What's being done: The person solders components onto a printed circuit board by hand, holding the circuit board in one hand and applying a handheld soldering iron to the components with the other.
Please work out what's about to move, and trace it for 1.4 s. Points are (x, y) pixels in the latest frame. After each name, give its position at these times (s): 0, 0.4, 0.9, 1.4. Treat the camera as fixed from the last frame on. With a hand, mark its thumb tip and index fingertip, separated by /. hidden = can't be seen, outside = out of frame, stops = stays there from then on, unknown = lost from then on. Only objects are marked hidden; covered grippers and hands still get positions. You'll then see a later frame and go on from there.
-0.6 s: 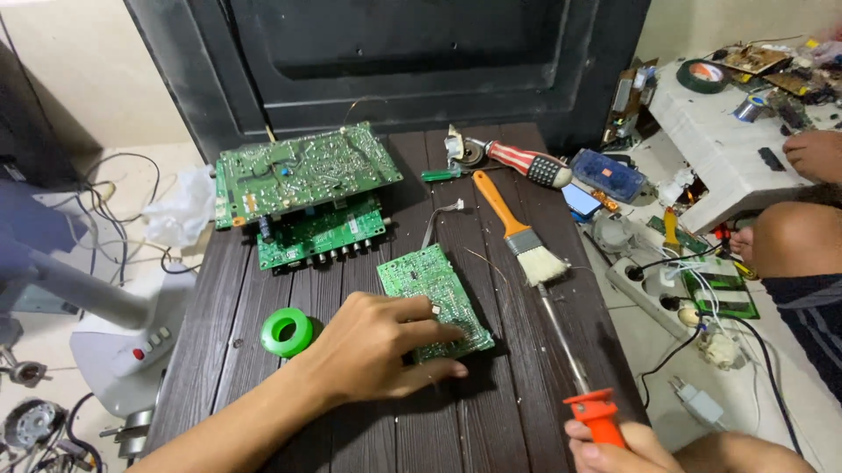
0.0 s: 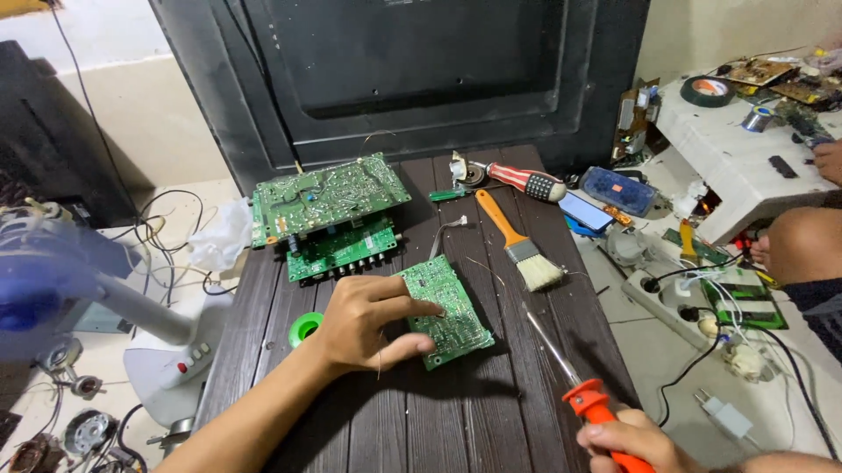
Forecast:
orange-handled soldering iron: (584, 394) (595, 383) (587, 377) (585, 359)
small green circuit board: (443, 310) (446, 308) (455, 302) (456, 293)
thin solder wire: (380, 360) (407, 328) (418, 377) (403, 333)
left hand: (435, 341)/(437, 313) (422, 288)/(429, 278) (455, 349)/(453, 345) (431, 284)/(446, 269)
right hand: (597, 462)/(592, 437) (608, 448)/(596, 418) (593, 447)/(587, 416) (632, 427)/(599, 381)

